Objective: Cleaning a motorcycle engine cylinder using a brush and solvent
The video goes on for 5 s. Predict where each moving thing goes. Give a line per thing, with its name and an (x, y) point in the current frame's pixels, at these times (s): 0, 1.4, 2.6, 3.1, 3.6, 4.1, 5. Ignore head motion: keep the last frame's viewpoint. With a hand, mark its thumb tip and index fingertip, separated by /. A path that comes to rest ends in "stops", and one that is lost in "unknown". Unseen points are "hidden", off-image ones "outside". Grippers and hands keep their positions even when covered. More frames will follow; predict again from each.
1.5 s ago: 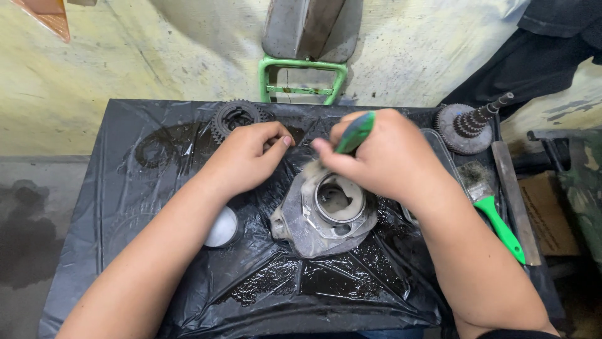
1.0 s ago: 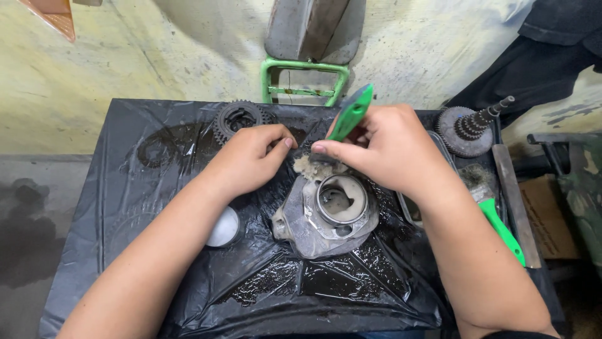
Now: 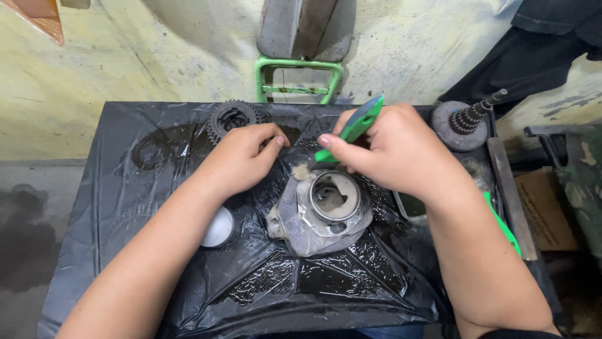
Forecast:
green-handled paintbrush: (342, 139) (359, 129) (351, 132) (326, 142) (354, 129) (383, 146) (377, 142)
left hand: (280, 141)/(286, 146) (281, 143)/(284, 150) (267, 124)/(279, 127) (264, 120)/(275, 116) (268, 123)/(276, 124) (270, 125)/(278, 125) (277, 132)/(278, 136)
right hand: (327, 140)/(343, 158) (342, 122)/(353, 147) (340, 132)/(340, 140) (321, 136)/(318, 141) (345, 119)/(358, 138) (368, 141)/(378, 157) (347, 137)/(364, 155)

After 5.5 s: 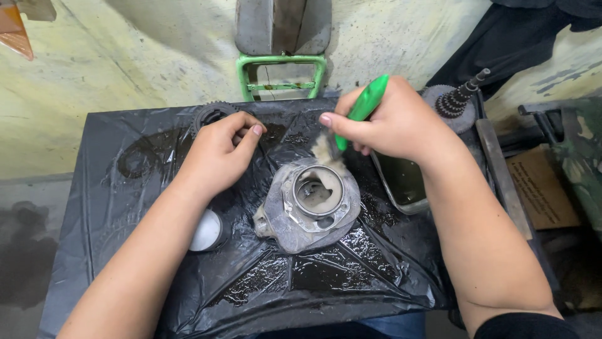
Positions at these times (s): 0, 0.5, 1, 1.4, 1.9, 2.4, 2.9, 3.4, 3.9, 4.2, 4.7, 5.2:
green-handled paintbrush: (351, 123) (358, 149) (347, 122) (354, 129) (353, 137) (351, 128) (356, 124) (358, 123) (373, 110) (356, 137) (358, 137) (344, 122)
right hand: (322, 120)/(347, 141) (325, 149)/(345, 167) (321, 116)/(327, 132) (324, 127)/(340, 150) (323, 131)/(338, 154) (330, 120)/(331, 141) (334, 110)/(333, 133) (327, 109)/(364, 144) (347, 75)/(351, 123) (326, 125)/(336, 151) (329, 126)/(338, 152) (322, 111)/(320, 132)

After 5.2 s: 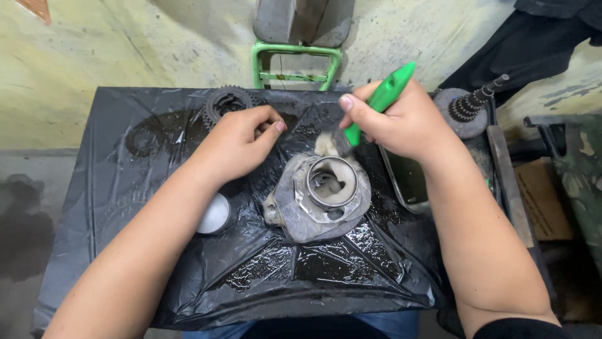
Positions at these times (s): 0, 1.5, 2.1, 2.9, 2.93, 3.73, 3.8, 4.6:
green-handled paintbrush: (366, 115) (361, 112) (357, 103) (331, 118) (329, 123) (357, 104) (349, 106) (373, 95)
right hand: (345, 102)/(340, 124) (339, 95)/(340, 126) (338, 81)/(341, 117) (316, 96)/(312, 125) (318, 94)/(314, 121) (337, 81)/(336, 115) (332, 80)/(328, 113) (361, 62)/(351, 102)

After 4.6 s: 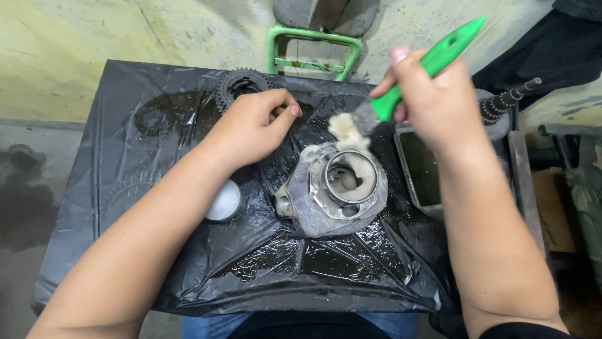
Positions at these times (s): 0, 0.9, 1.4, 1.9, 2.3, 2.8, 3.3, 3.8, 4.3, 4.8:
green-handled paintbrush: (404, 87) (303, 175) (307, 182) (299, 198) (297, 209) (285, 218) (294, 208) (310, 192) (353, 225) (403, 123)
left hand: (295, 112)/(296, 118) (293, 111)/(294, 117) (294, 110)/(295, 116) (293, 110)/(294, 115) (294, 112)/(295, 116) (294, 113)/(295, 118) (288, 105)/(295, 113) (282, 97)/(293, 101) (282, 99)/(293, 104) (286, 103)/(295, 106)
right hand: (395, 50)/(379, 93) (277, 175)/(274, 185) (277, 163)/(325, 188) (266, 192)/(299, 200) (256, 209)/(295, 219) (239, 225)/(283, 222) (252, 209)/(297, 212) (274, 175)/(330, 197) (320, 220)/(360, 226) (377, 114)/(388, 141)

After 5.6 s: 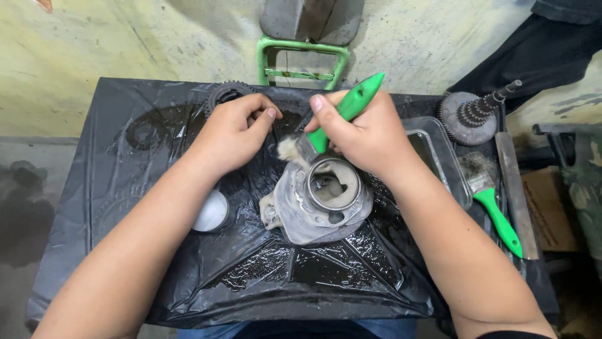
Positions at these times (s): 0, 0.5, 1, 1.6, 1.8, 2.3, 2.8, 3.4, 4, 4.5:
green-handled paintbrush: (331, 125) (335, 121) (361, 108) (355, 105) (332, 124) (323, 128) (317, 134) (323, 133) (308, 161) (310, 146)
right hand: (317, 99)/(309, 124) (315, 101)/(317, 128) (343, 77)/(342, 121) (340, 81)/(364, 121) (312, 97)/(323, 135) (302, 108)/(319, 142) (290, 116)/(325, 146) (299, 107)/(337, 144) (286, 140)/(313, 169) (287, 120)/(322, 155)

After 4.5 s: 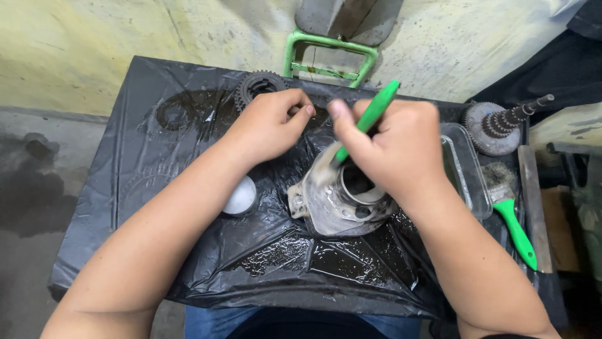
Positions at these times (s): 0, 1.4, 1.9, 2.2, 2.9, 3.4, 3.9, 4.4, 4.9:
green-handled paintbrush: (355, 137) (340, 160) (353, 132) (367, 121) (387, 105) (381, 113) (387, 104) (381, 116) (394, 108)
right hand: (336, 109)/(365, 147) (315, 134)/(318, 168) (333, 105)/(363, 134) (347, 94)/(385, 133) (376, 80)/(394, 117) (368, 88)/(374, 121) (375, 80)/(394, 118) (363, 91)/(378, 130) (369, 82)/(389, 129)

